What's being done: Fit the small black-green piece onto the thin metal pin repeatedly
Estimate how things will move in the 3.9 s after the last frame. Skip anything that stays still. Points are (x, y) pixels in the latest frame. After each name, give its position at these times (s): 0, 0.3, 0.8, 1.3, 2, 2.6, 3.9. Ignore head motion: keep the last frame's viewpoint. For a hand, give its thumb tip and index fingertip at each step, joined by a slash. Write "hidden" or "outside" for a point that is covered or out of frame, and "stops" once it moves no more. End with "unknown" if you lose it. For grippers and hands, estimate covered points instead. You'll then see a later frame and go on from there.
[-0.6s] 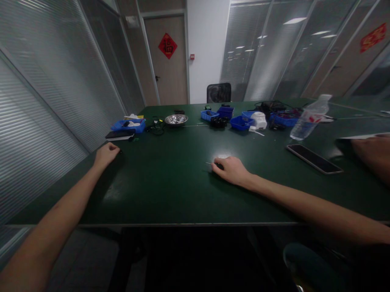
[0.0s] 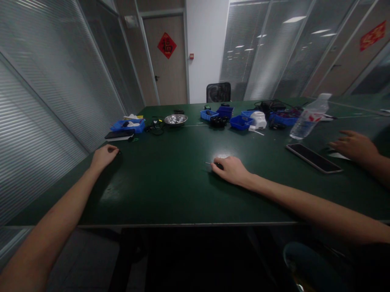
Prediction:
small black plastic piece: (118, 152) (118, 151) (129, 148) (193, 168) (199, 171) (198, 172) (204, 174)
thin metal pin tool: (210, 164) (209, 164) (209, 163) (209, 166) (208, 170) (207, 171) (207, 167)
tiny green piece: hidden hidden hidden (194, 166) (199, 169) (199, 170) (197, 173)
left hand: (119, 150)/(116, 150) (118, 151)/(116, 150) (130, 151)/(131, 149) (193, 171)/(197, 164) (199, 173)/(200, 171) (201, 175)/(201, 172) unknown
right hand: (211, 165)/(216, 169) (211, 165)/(216, 169) (211, 165)/(215, 169) (210, 168)/(214, 170) (211, 171)/(214, 173) (210, 174)/(214, 175) (209, 170)/(213, 171)

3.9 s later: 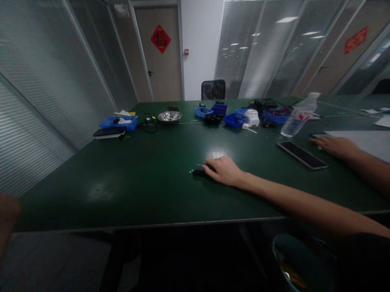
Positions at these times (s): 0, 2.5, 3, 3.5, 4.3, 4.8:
tiny green piece: (191, 172) (191, 172) (191, 172) (191, 172) (190, 173) (191, 183)

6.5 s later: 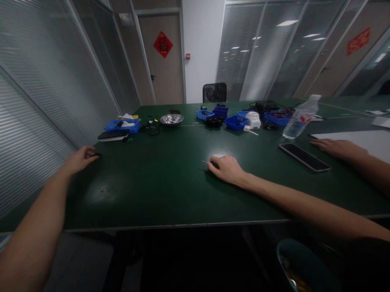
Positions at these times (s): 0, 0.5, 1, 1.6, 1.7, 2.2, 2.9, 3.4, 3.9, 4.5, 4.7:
left hand: (98, 156)/(94, 150) (88, 160)/(85, 163) (89, 159)/(84, 161) (90, 152)/(88, 152) (90, 153)/(89, 152) (90, 153)/(87, 152) (100, 151)/(97, 151) (99, 153)/(94, 155) stops

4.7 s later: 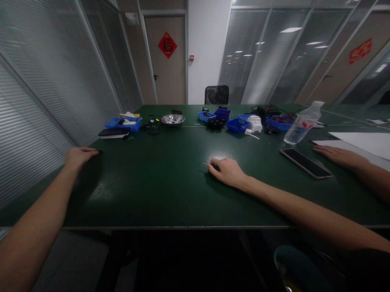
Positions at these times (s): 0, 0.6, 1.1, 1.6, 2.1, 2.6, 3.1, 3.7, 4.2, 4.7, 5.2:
small black plastic piece: (99, 152) (100, 152) (101, 152) (102, 152) (107, 151) (107, 151) (107, 151) (111, 150) (117, 146) (192, 171) (195, 176)
left hand: (98, 151)/(93, 152) (99, 151)/(96, 150) (99, 151)/(97, 152) (100, 152)/(97, 154) (106, 151)/(102, 153) (107, 150)/(102, 151) (107, 150)/(102, 150) (112, 153)/(106, 150) (117, 147)/(114, 145) (191, 174)/(192, 172) (196, 181)/(199, 171)

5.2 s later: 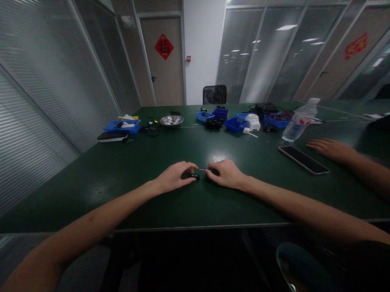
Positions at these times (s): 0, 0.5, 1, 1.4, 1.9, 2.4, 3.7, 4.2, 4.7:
small black plastic piece: (195, 176) (195, 176) (196, 177) (196, 176) (196, 177) (197, 177) (197, 169) (178, 159) (179, 160)
tiny green piece: (194, 175) (195, 176) (195, 175) (195, 175) (195, 175) (196, 175) hidden (183, 172) (183, 172)
left hand: (195, 181)/(198, 171) (195, 181)/(196, 176) (194, 180)/(195, 177) (195, 180)/(192, 178) (194, 180)/(192, 178) (195, 180)/(193, 178) (196, 172)/(196, 170) (178, 163)/(180, 156) (178, 165)/(181, 156)

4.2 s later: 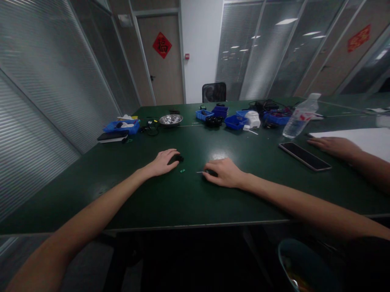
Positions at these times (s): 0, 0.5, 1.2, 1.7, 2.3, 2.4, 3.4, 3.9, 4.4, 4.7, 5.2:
small black plastic piece: (178, 158) (179, 159) (179, 159) (179, 164) (168, 158) (148, 153) (95, 156) stops
left hand: (178, 162)/(180, 155) (177, 164)/(181, 155) (178, 164)/(181, 155) (180, 169)/(177, 166) (172, 162)/(174, 159) (151, 156)/(153, 153) (94, 154)/(93, 155) (89, 150)/(86, 150) (88, 152)/(86, 151) (92, 152)/(89, 152) (95, 155)/(91, 156)

